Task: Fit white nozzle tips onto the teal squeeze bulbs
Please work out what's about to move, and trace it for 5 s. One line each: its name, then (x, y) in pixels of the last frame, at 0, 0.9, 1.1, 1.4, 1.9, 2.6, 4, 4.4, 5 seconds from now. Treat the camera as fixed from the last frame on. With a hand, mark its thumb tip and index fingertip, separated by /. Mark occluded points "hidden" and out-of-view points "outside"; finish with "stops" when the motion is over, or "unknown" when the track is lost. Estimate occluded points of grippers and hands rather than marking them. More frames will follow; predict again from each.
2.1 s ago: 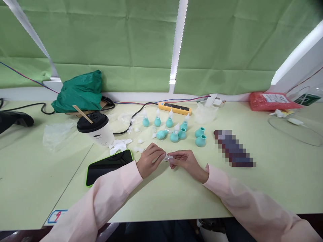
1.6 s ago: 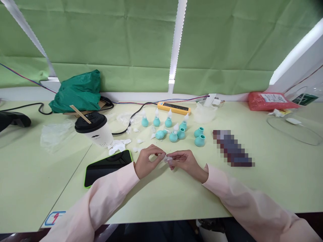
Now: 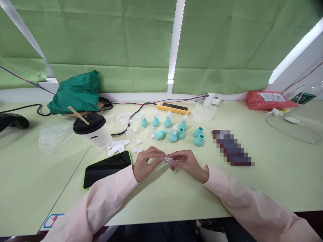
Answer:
teal squeeze bulb: (199, 141) (199, 141) (199, 141) (200, 139) (186, 156) (177, 164) (181, 161) (184, 161) (182, 163)
clear plastic nozzle collar: (167, 160) (166, 163) (161, 158) (161, 156) (164, 157) (166, 162) (173, 159) (171, 156) (171, 158)
left hand: (164, 159)/(168, 158) (165, 167)/(167, 160) (163, 162)/(163, 157) (163, 161)/(163, 151) (165, 162)/(165, 150) (167, 164)/(169, 159) (142, 140)/(142, 138) (161, 150)/(162, 147) (164, 157)/(164, 153)
right hand: (170, 163)/(166, 159) (170, 163)/(165, 156) (189, 142)/(194, 130) (196, 141)/(203, 138) (180, 159)/(179, 152) (173, 169)/(170, 159) (175, 164)/(173, 159) stops

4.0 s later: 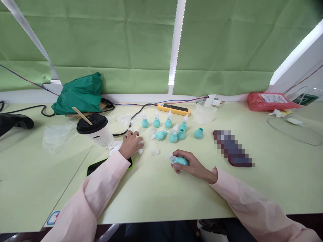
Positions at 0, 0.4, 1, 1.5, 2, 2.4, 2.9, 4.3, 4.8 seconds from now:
teal squeeze bulb: (181, 161) (184, 161) (182, 164) (184, 163) (184, 162) (192, 143) stops
clear plastic nozzle collar: (173, 159) (171, 156) (171, 158) (172, 161) (172, 160) (192, 136) (195, 136) stops
clear plastic nozzle collar: (155, 153) (155, 153) (155, 153) (155, 153) (155, 153) (155, 153) (155, 153) (162, 151) (166, 156)
white nozzle tip: hidden (163, 152) (165, 156) (166, 160) (167, 159) (192, 132) (197, 132) stops
left hand: (142, 140)/(143, 139) (161, 150)/(162, 148) (164, 157)/(164, 153) (166, 161)/(166, 156) (167, 160)/(167, 154) (144, 144)/(144, 138) (146, 150)/(145, 149) (153, 144)/(155, 146) (162, 155)/(164, 152)
right hand: (175, 164)/(173, 159) (175, 163)/(173, 157) (176, 165)/(172, 158) (175, 166)/(173, 163) (175, 165)/(173, 160) (192, 139)/(192, 136) (194, 139)/(198, 131) (161, 152)/(158, 151) (169, 157)/(166, 150)

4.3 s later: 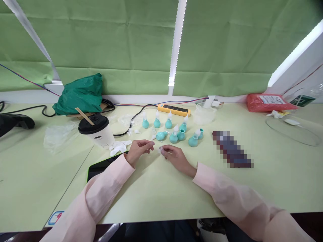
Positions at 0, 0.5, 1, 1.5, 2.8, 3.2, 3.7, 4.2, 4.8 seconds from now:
teal squeeze bulb: (161, 136) (161, 136) (161, 136) (161, 136) (161, 136) (163, 135) (158, 158) (156, 163) (160, 164)
clear plastic nozzle collar: (163, 151) (167, 156) (167, 155) (167, 157) (168, 159) (172, 156) (173, 155) (169, 163) (171, 164)
left hand: (154, 144)/(156, 146) (163, 154)/(165, 151) (163, 158)/(167, 152) (161, 163)/(170, 153) (165, 154)/(165, 154) (164, 138)/(163, 131) (162, 163)/(165, 154) (166, 169)/(165, 164) (168, 169)/(167, 162)
right hand: (162, 152)/(159, 151) (170, 156)/(166, 150) (171, 155)/(166, 149) (170, 156)/(166, 152) (171, 157)/(165, 156) (176, 157)/(173, 153) (176, 160)/(177, 153) (174, 168)/(167, 162) (172, 170)/(167, 164)

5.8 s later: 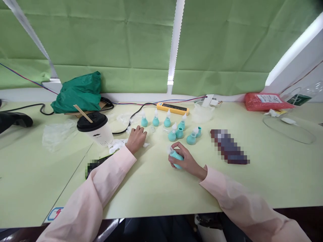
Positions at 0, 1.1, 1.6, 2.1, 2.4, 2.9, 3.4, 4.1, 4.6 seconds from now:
teal squeeze bulb: (177, 159) (177, 158) (178, 158) (175, 160) (175, 164) (180, 146) (183, 144) stops
clear plastic nozzle collar: (171, 152) (168, 152) (167, 154) (169, 152) (169, 153) (181, 140) (186, 139) stops
white nozzle tip: hidden (162, 149) (162, 151) (163, 147) (164, 147) (181, 135) (187, 134) stops
left hand: (146, 135)/(148, 136) (161, 148)/(163, 147) (162, 150)/(165, 152) (164, 150)/(168, 150) (166, 150)/(170, 151) (156, 129)/(159, 129) (152, 136)/(153, 134) (159, 132)/(162, 130) (159, 129)/(162, 128)
right hand: (170, 157)/(172, 151) (171, 158)/(167, 150) (170, 158)/(166, 156) (170, 154)/(164, 153) (170, 154)/(164, 156) (178, 144)/(179, 139) (180, 142)/(188, 127) (179, 148)/(185, 138) (179, 150)/(183, 145)

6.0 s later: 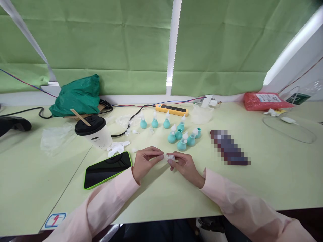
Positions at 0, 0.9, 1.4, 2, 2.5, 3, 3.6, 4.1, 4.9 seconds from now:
teal squeeze bulb: (179, 134) (179, 134) (179, 134) (179, 134) (180, 133) (180, 126) (152, 149) (156, 158) (156, 161)
clear plastic nozzle collar: (170, 158) (170, 160) (169, 163) (170, 161) (176, 160) (178, 159) (177, 155) (173, 158) (170, 162)
left hand: (165, 158)/(166, 155) (165, 160)/(169, 159) (165, 171)/(170, 160) (167, 168)/(170, 160) (179, 133)/(182, 128) (180, 127)/(183, 124) (154, 140)/(159, 142) (161, 157)/(161, 154) (165, 167)/(164, 159)
right hand: (169, 163)/(166, 158) (170, 162)/(166, 160) (169, 166)/(165, 164) (173, 157)/(169, 164) (176, 160)/(174, 160) (175, 160)/(173, 161) (174, 159)/(174, 153) (171, 163)/(173, 157) (171, 165)/(168, 161)

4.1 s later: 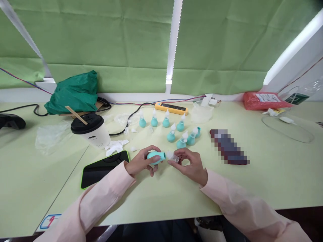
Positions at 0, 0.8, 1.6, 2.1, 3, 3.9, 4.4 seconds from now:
teal squeeze bulb: (156, 157) (155, 161) (157, 162) (164, 160) (178, 163) (175, 163) (155, 141)
clear plastic nozzle collar: (173, 157) (170, 162) (170, 163) (174, 154) (166, 161) (166, 160) (155, 134)
white nozzle tip: (154, 148) (154, 148) (154, 148) (154, 148) (158, 160) (159, 157) (155, 130)
left hand: (160, 157)/(160, 154) (165, 167)/(164, 158) (167, 171)/(165, 159) (167, 164)/(168, 158) (161, 166)/(159, 162) (163, 161)/(163, 155) (158, 134)/(157, 128)
right hand: (171, 163)/(173, 156) (170, 165)/(167, 160) (169, 161)/(170, 166) (172, 160)/(168, 156) (169, 165)/(166, 159) (168, 167)/(164, 155) (205, 126)/(206, 118)

